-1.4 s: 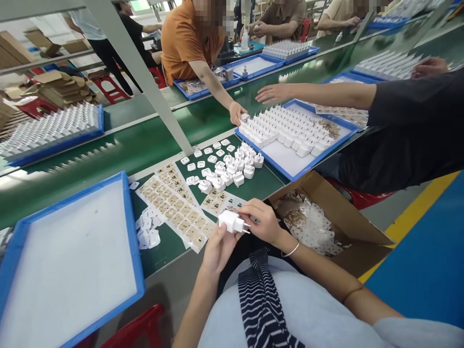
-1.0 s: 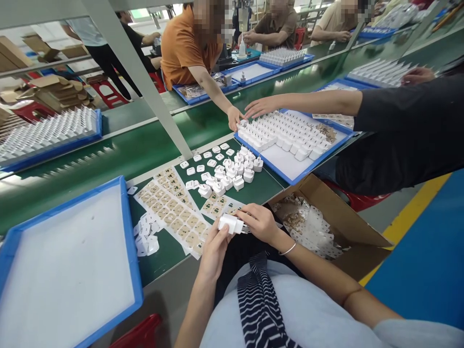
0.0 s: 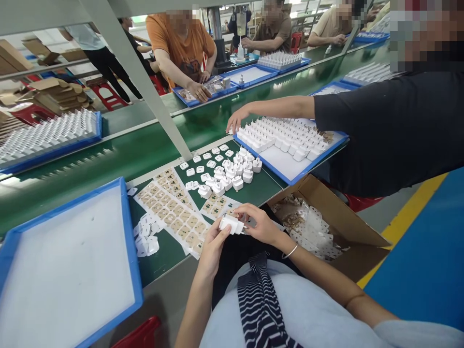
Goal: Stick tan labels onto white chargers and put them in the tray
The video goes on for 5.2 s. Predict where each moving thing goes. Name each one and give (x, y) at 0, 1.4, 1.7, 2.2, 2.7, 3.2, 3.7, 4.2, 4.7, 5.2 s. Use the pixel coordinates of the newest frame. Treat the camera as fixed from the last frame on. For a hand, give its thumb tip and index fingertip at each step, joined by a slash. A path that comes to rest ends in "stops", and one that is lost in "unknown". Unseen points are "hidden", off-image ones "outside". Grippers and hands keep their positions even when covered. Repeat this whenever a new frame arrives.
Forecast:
white charger: (232, 224) (240, 231) (241, 235) (240, 239) (240, 241) (241, 242) (244, 242) (245, 243) (240, 243) (245, 230)
tan label: (244, 218) (254, 226) (250, 233) (250, 238) (249, 241) (252, 242) (254, 242) (254, 243) (239, 242) (244, 228)
left hand: (230, 224)/(233, 217) (251, 238)/(244, 222) (259, 245)/(241, 221) (250, 254)/(250, 228) (252, 258)/(249, 230) (255, 261)/(251, 232) (258, 259)/(253, 233) (259, 260)/(254, 233) (246, 245)/(242, 238) (247, 227)/(241, 224)
right hand: (238, 224)/(233, 216) (259, 220)/(263, 232) (257, 228)/(263, 242) (256, 232)/(264, 244) (256, 234)/(266, 247) (255, 234)/(266, 246) (256, 237)/(268, 248) (256, 239)/(271, 247) (241, 243)/(264, 246) (242, 244)/(241, 226)

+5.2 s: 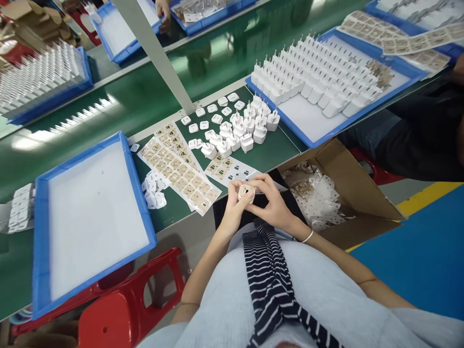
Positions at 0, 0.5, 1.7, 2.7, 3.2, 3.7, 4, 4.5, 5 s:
white charger: (246, 193) (280, 135) stops
white charger: hidden hidden hidden (333, 102) (258, 162) (235, 163) (238, 160) (222, 165) (221, 189)
tan label: hidden hidden hidden hidden hidden (214, 177) (195, 173) (211, 176) (234, 181)
mostly used label sheet: (232, 172) (241, 177) (239, 182) (254, 175) (245, 179) (238, 183) (231, 176) stops
left hand: (250, 190)/(243, 187) (237, 195)/(239, 188) (230, 183)/(231, 184) (228, 178)/(228, 175) (224, 178)/(224, 176) (220, 176)/(222, 179) (195, 171)/(197, 174) (238, 178)/(240, 170) (233, 186)/(235, 180)
right hand: (243, 206)/(243, 189) (296, 130)/(279, 133) (245, 179)/(239, 175) (327, 105)/(343, 93) (267, 155)/(272, 155) (240, 156)/(243, 157) (244, 153)/(247, 155) (230, 165)/(229, 169) (240, 186)/(236, 185)

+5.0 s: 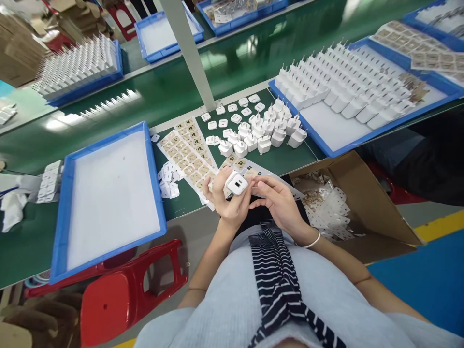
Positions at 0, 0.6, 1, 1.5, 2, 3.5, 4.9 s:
white charger: (236, 185) (229, 173) (242, 194) (250, 192) (251, 199) (253, 203) (238, 200)
tan label: (251, 178) (266, 170) (262, 190) (270, 187) (264, 201) (262, 203) hidden
left hand: (248, 184)/(251, 178) (240, 190)/(246, 182) (244, 208)/(244, 175) (257, 203)/(251, 181) (254, 211)/(254, 195) (258, 214)/(260, 199) (241, 200)/(241, 181)
right hand: (257, 184)/(252, 183) (266, 174)/(269, 178) (267, 188)/(275, 197) (274, 188)/(280, 197) (268, 197)/(277, 207) (260, 201)/(273, 210) (243, 170)/(241, 170)

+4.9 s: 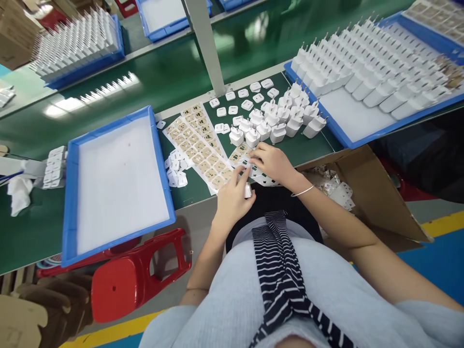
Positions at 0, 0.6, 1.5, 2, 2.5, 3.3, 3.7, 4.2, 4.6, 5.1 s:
white charger: (247, 190) (251, 192) (246, 194) (243, 192) (250, 181) (245, 149) (221, 142) stops
white charger: hidden hidden hidden hidden hidden hidden hidden (332, 69) (306, 147) (259, 183)
tan label: hidden hidden (256, 163) (238, 153) (265, 169) (310, 172) (321, 154) (319, 136) (317, 118) (296, 170)
mostly used label sheet: (255, 167) (257, 167) (258, 171) (287, 160) (285, 156) stops
left hand: (249, 191)/(250, 171) (250, 193)/(253, 174) (246, 195)/(246, 178) (244, 193)/(243, 175) (261, 190)/(250, 175) (247, 156)/(240, 136) (227, 146)/(210, 124) (215, 172)/(204, 159) (281, 193)/(260, 150) (253, 196)/(259, 171)
right hand: (252, 160)/(250, 160) (256, 150)/(256, 156) (259, 167)/(261, 165) (244, 157)/(245, 153) (271, 167)/(276, 172) (315, 168)/(320, 176) (330, 153)/(326, 160) (316, 82)/(333, 55) (319, 134)/(317, 126) (300, 166)/(303, 173)

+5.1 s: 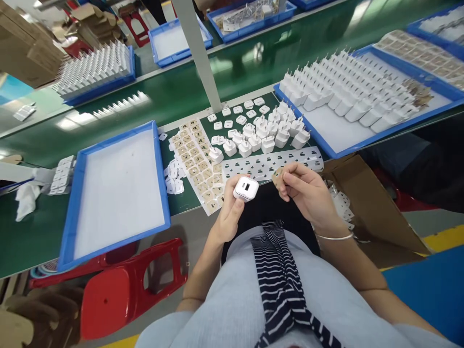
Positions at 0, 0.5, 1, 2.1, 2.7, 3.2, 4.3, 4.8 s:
white charger: (301, 138) (301, 138) (301, 138) (301, 138) (294, 125) (306, 136) stops
white charger: (246, 189) (245, 200) (245, 200) (246, 211) (237, 197) hidden (204, 166) (204, 166)
tan label: (278, 177) (256, 201) (254, 202) (247, 214) (234, 193) hidden hidden hidden
white charger: hidden hidden hidden hidden hidden (310, 103) (219, 197) (222, 199)
left hand: (240, 201)/(248, 178) (248, 214)/(255, 192) (249, 214)/(256, 193) (243, 198)/(251, 205) (243, 192)/(242, 194) unknown
right hand: (281, 174)/(285, 180) (259, 199)/(268, 202) (258, 199)/(268, 203) (243, 211)/(265, 211) (289, 122)/(290, 133) (313, 100)/(314, 95) (223, 182)/(219, 182) (222, 183)/(222, 185)

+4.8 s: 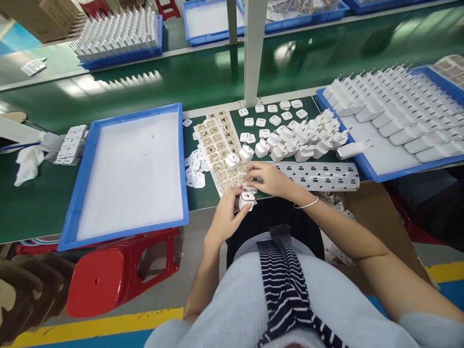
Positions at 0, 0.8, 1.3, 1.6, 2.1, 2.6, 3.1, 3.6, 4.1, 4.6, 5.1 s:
white charger: (246, 200) (247, 200) (246, 202) (247, 202) (249, 204) (252, 204) (258, 207) stops
left hand: (249, 204)/(247, 196) (250, 204)/(248, 195) (249, 206)/(247, 197) (249, 206)/(247, 197) (253, 209)/(250, 200) (255, 209)/(252, 200) (262, 212)/(258, 202) stops

